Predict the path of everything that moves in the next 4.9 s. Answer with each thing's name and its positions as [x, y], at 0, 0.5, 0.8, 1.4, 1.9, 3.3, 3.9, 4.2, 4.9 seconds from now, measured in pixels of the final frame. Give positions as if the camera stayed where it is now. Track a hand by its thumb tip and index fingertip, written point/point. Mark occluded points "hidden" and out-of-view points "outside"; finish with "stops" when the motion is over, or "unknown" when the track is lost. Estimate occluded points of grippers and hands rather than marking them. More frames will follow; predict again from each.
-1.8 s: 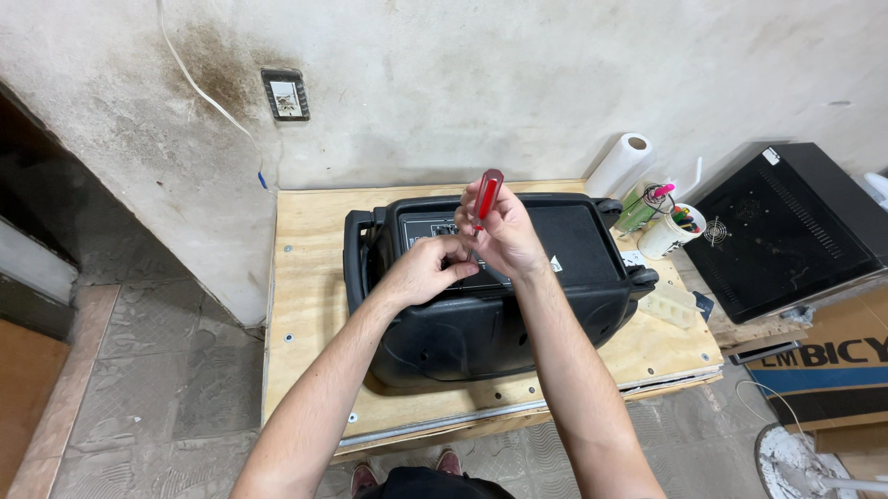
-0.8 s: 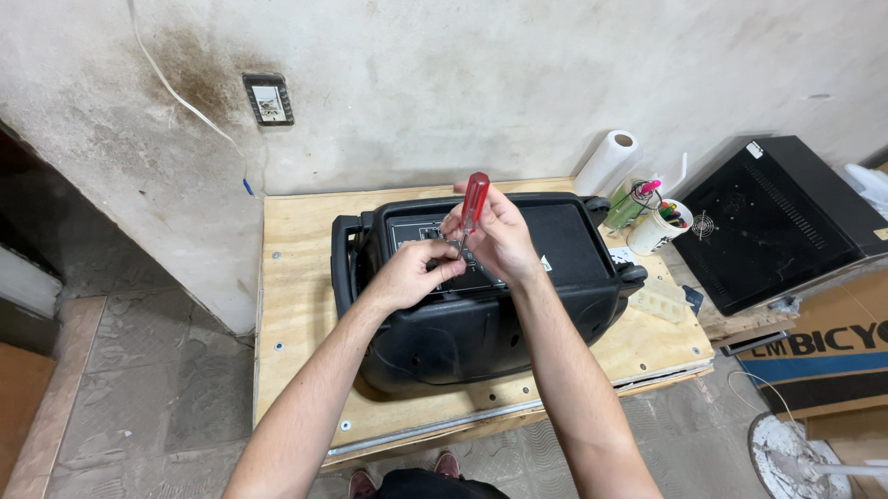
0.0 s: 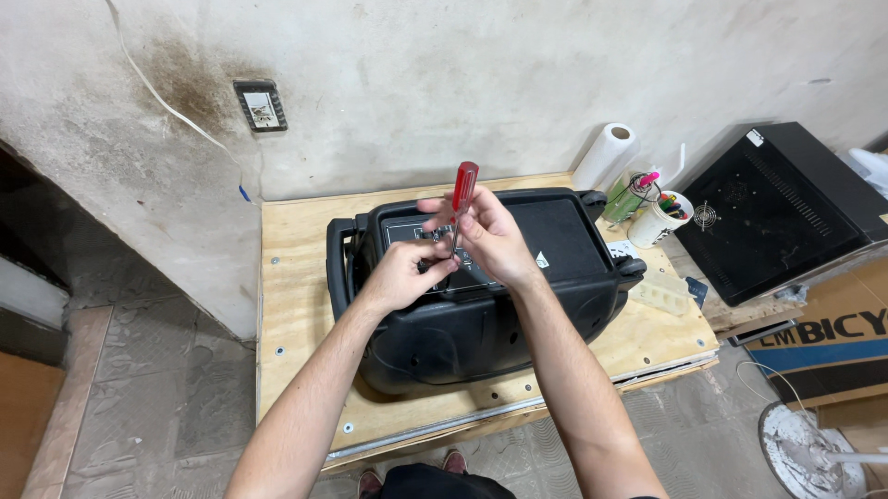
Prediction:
red-handled screwdriver: [458, 218] [455, 224] [461, 224] [468, 220] [503, 196] [412, 218] [401, 227] [399, 235] [401, 237]
left hand: [458, 265]/[454, 262] [452, 270]/[451, 262] [455, 273]/[455, 264] [448, 292]/[449, 284] [461, 282]/[458, 273] [414, 274]/[412, 275] [411, 277]/[408, 283] [407, 273]/[408, 280] [411, 274]/[411, 273]
right hand: [458, 219]/[445, 191] [456, 226]/[449, 198] [461, 225]/[452, 204] [478, 207]/[473, 193] [513, 189]/[505, 173] [410, 204]/[408, 181] [423, 205]/[391, 190] [417, 206]/[386, 193] [416, 209]/[388, 198]

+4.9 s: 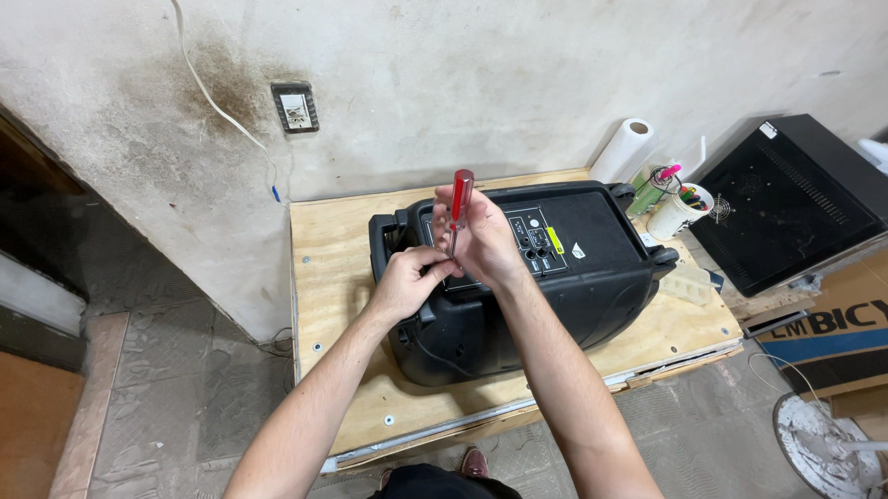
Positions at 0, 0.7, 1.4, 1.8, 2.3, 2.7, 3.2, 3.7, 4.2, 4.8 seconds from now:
red-handled screwdriver: [455, 226] [455, 224] [458, 223] [459, 225] [497, 205] [576, 202] [581, 206] [585, 216] [588, 209] [584, 207]
left hand: [461, 263]/[460, 263] [457, 260]/[459, 257] [457, 265]/[461, 259] [459, 267]/[458, 261] [454, 287]/[458, 282] [459, 288]/[449, 285] [463, 284]/[445, 270] [461, 284]/[444, 275] [456, 280]/[447, 273] [452, 284]/[443, 278]
right hand: [472, 198]/[440, 190] [471, 200]/[443, 191] [470, 203]/[445, 196] [469, 209]/[446, 198] [494, 204]/[497, 186] [561, 190]/[559, 176] [559, 199]/[559, 190] [563, 213]/[566, 200] [559, 217]/[553, 211] [559, 229]/[551, 221]

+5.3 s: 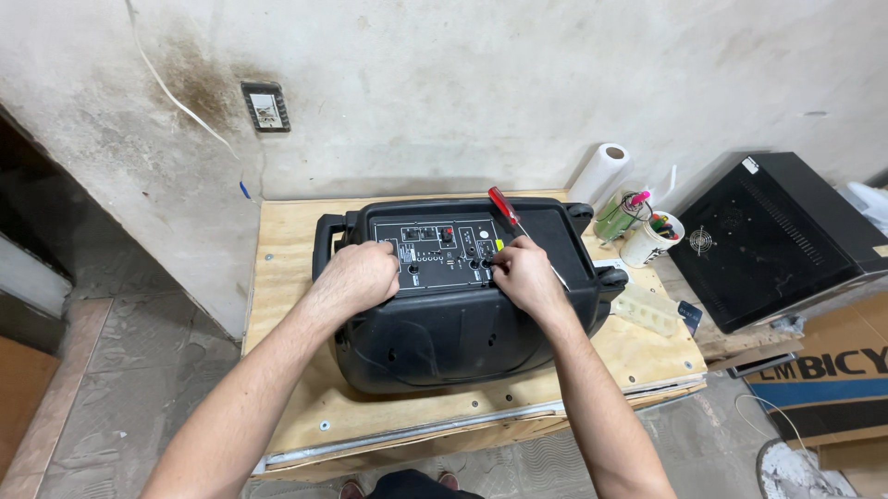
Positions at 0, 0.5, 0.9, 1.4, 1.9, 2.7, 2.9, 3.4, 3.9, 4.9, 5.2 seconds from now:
bunch of small screws: hidden hidden hidden [422, 236] [397, 231] [404, 235] [402, 238] [391, 240] [395, 240] [406, 243] [415, 244]
left hand: [396, 276]/[381, 279] [433, 238]/[441, 236] [441, 218]/[457, 227] [403, 201]/[432, 216] [367, 198]/[402, 206] [373, 203]/[410, 214] [382, 209]/[410, 216] [373, 215]/[390, 210] [373, 210]/[394, 211] [394, 213]/[417, 218] [398, 214]/[424, 223]
right hand: [502, 268]/[495, 262] [499, 272]/[498, 265] [485, 244]/[488, 238] [449, 227]/[445, 218] [450, 258]/[451, 252] [442, 260]/[440, 254] [415, 233]/[412, 224] [424, 244]/[422, 236] [425, 229]/[424, 222] [487, 283]/[486, 268] [432, 238]/[435, 230]

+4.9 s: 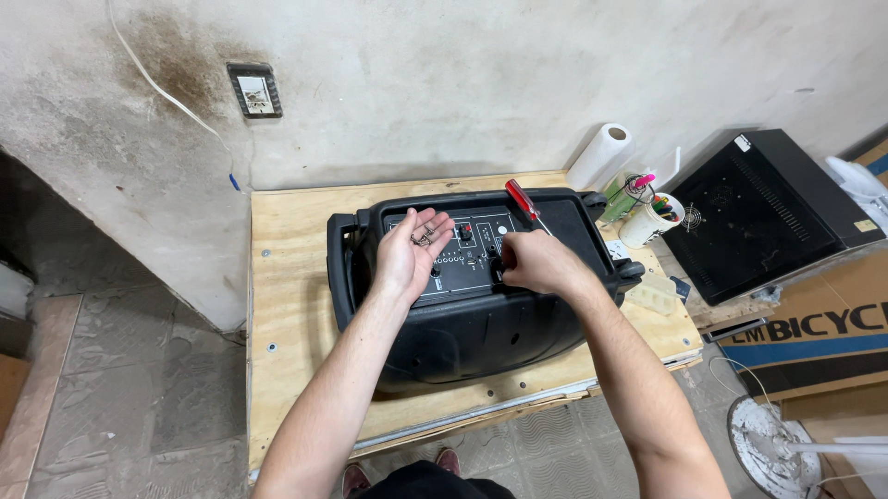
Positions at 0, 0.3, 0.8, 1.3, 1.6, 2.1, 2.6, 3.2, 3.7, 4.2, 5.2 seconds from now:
bunch of small screws: [423, 237] [432, 238] hidden hidden hidden hidden hidden hidden [631, 319] stops
left hand: [410, 206]/[433, 210] [414, 208]/[440, 215] [447, 206]/[446, 239] [629, 315]/[621, 345] [663, 338]/[659, 362] [645, 345]/[633, 348] [653, 312]/[649, 316] [642, 321]/[641, 322] [631, 326]/[626, 306] [633, 322]/[632, 316] [704, 286]/[702, 270]
right hand: [511, 277]/[508, 261] [456, 234]/[459, 225] [487, 250]/[490, 246] [644, 316]/[645, 311] [690, 338]/[689, 336] [668, 337]/[664, 336] [646, 325]/[644, 323] [638, 327]/[636, 319] [636, 328]/[633, 317] [633, 326]/[630, 317] [695, 267]/[692, 259]

